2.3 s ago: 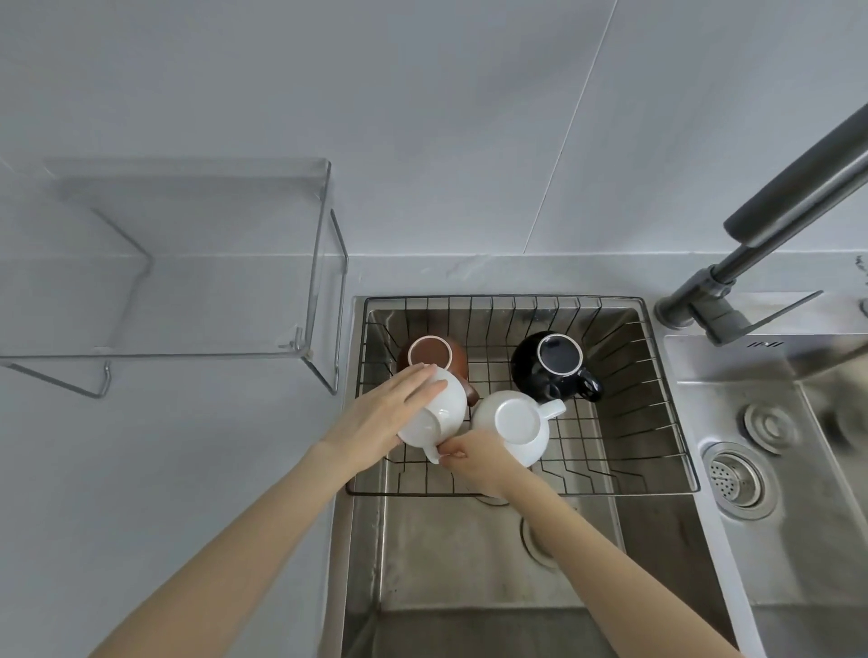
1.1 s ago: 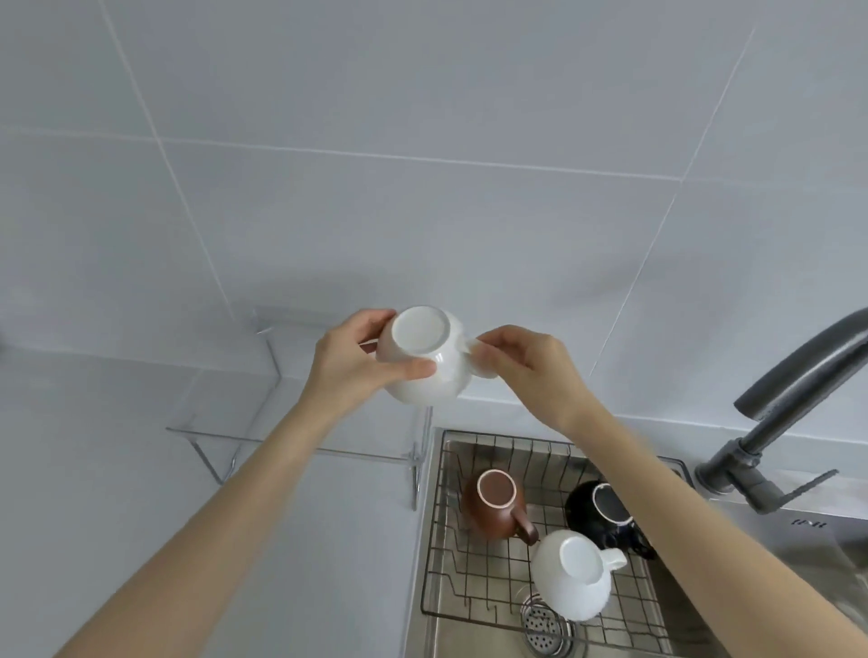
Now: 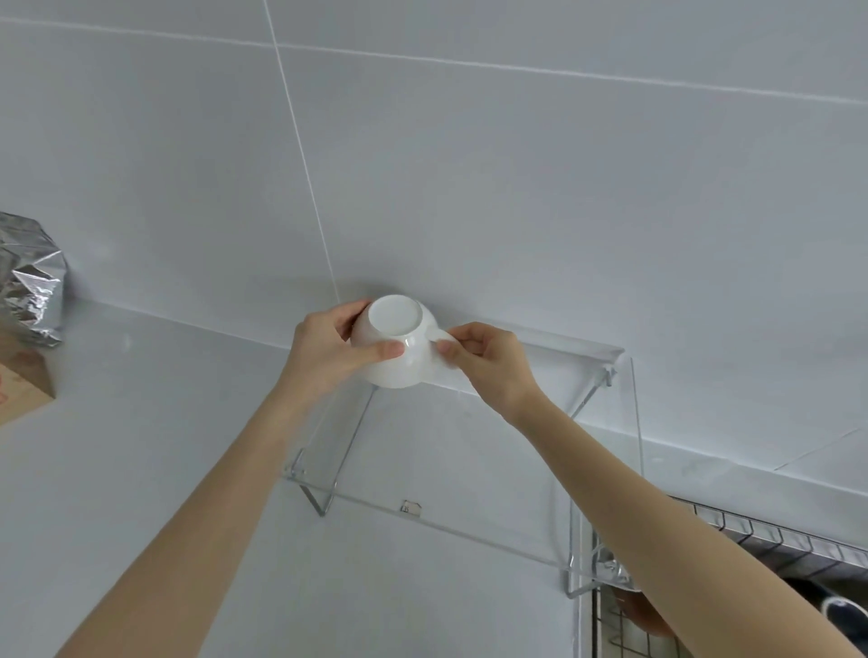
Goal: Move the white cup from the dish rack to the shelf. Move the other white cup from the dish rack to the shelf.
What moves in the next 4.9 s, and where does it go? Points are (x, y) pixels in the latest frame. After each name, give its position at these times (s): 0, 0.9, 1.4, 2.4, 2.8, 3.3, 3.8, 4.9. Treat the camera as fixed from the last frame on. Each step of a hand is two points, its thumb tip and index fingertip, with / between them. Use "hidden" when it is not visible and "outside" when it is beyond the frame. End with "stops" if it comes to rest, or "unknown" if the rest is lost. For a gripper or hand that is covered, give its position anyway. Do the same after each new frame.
large white cup: outside outside outside outside outside (822, 597) (637, 451) (360, 417)
left hand: (408, 350)/(397, 306) (521, 384)/(512, 322) outside/(824, 561) outside/(759, 655) outside/(782, 657) outside/(852, 573) (752, 604)/(724, 458) (335, 477)/(324, 382)
right hand: (440, 341)/(437, 343) (547, 361)/(536, 333) outside outside outside outside (785, 511)/(814, 514) (399, 431)/(396, 417)

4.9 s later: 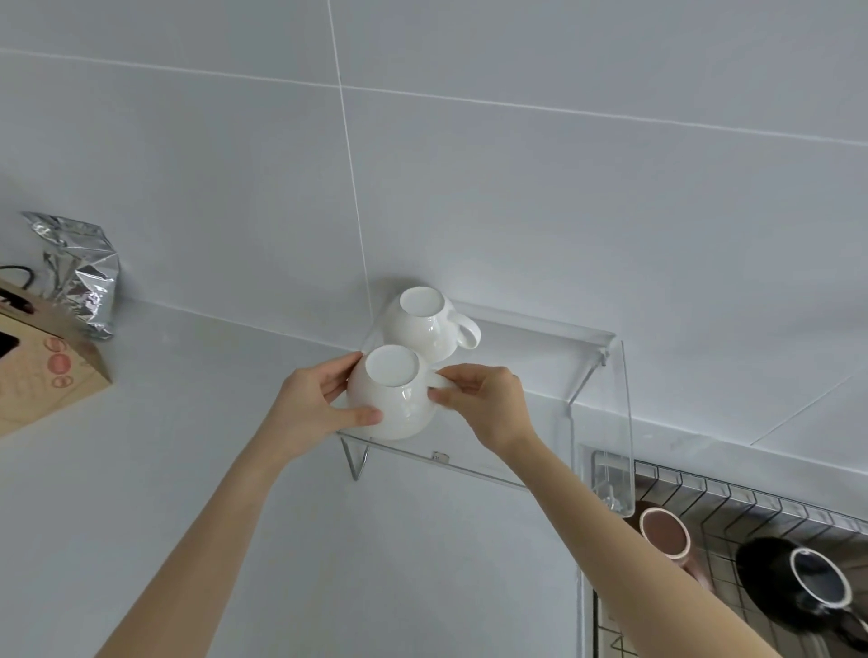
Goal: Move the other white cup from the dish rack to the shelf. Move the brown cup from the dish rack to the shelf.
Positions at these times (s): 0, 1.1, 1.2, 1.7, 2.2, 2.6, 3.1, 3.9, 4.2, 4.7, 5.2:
brown cup: (665, 539) (665, 539) (665, 539) (665, 539) (664, 548) (646, 546) (711, 521) (574, 345) (549, 354) stops
left hand: (380, 430)/(367, 357) (426, 431)/(422, 350) (454, 415)/(432, 341) (744, 591)/(728, 510) (686, 579)/(669, 504) (647, 574)/(650, 494) (740, 562)/(706, 468) (611, 387)/(567, 308) (583, 388)/(552, 324) (577, 389)/(541, 327) (613, 400)/(580, 335)
right hand: (432, 394)/(429, 384) (506, 391)/(499, 368) (552, 396)/(542, 376) (791, 525)/(777, 505) (739, 578)/(727, 558) (693, 585)/(694, 583) (783, 551)/(781, 545) (639, 351)/(632, 342) (606, 356)/(591, 338) (604, 354)/(586, 343) (729, 410)/(711, 378)

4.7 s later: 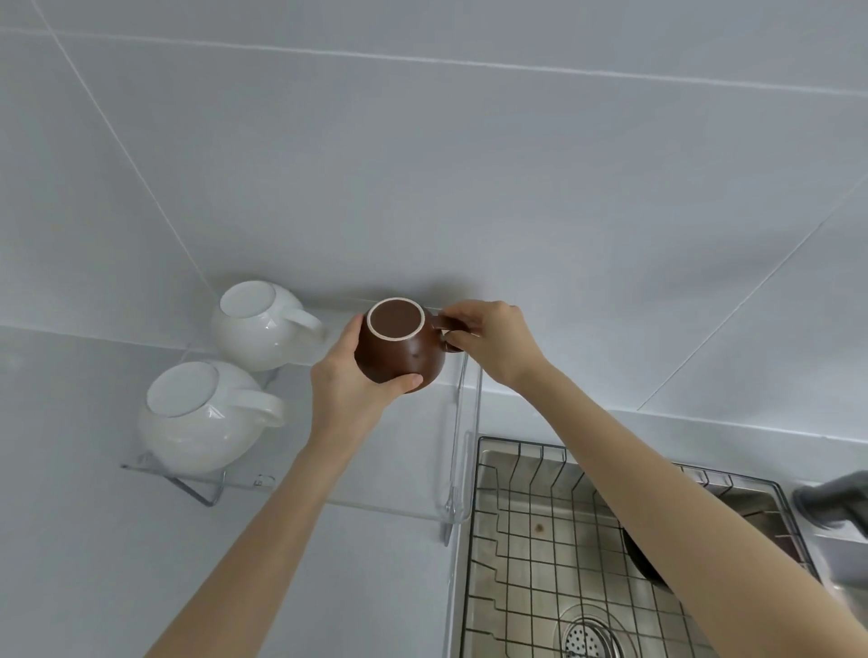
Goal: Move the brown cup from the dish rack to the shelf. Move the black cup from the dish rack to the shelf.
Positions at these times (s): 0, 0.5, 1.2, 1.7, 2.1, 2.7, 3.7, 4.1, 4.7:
black cup: (643, 558) (643, 558) (686, 548) (679, 544) (680, 493) (420, 422) (370, 448) stops
left hand: (423, 382)/(383, 316) (453, 392)/(409, 323) (684, 592)/(664, 506) (684, 589)/(653, 498) (694, 550)/(652, 447) (442, 489)/(393, 362) (377, 494)/(357, 399) (381, 495)/(359, 399) (401, 351)/(392, 321)
right hand: (455, 339)/(437, 328) (578, 388)/(562, 355) (735, 587)/(730, 555) (727, 580)/(718, 559) (738, 519)/(733, 503) (492, 424)/(480, 413) (440, 443)/(429, 429) (441, 445)/(428, 431) (463, 339)/(448, 316)

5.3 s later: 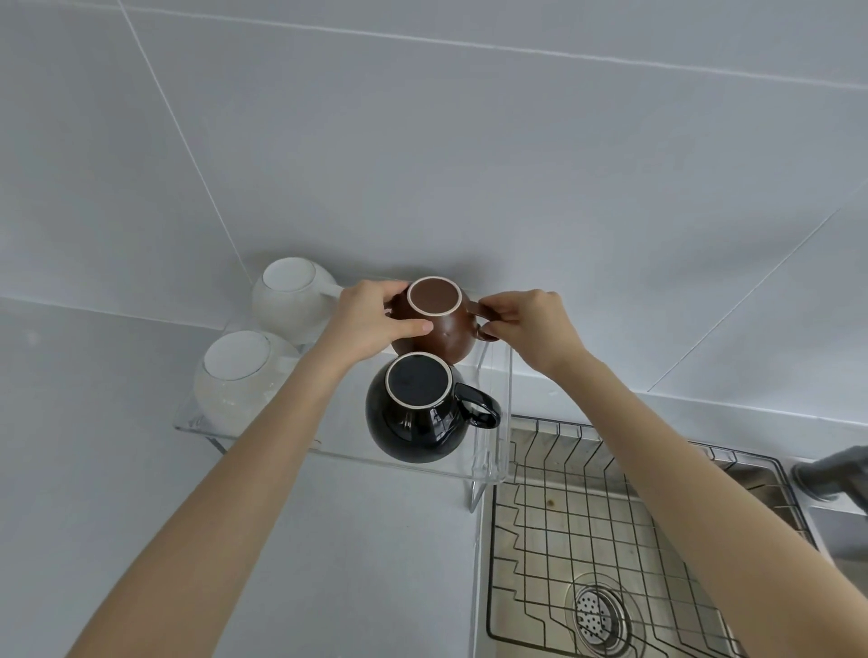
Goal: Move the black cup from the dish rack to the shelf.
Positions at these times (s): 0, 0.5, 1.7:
large white cup: (245, 381) (245, 381) (268, 375)
left hand: (433, 328)/(430, 292) (426, 326)/(414, 281) (232, 406)/(243, 330)
right hand: (493, 330)/(491, 327) (484, 325)/(481, 306) (336, 387)/(315, 378)

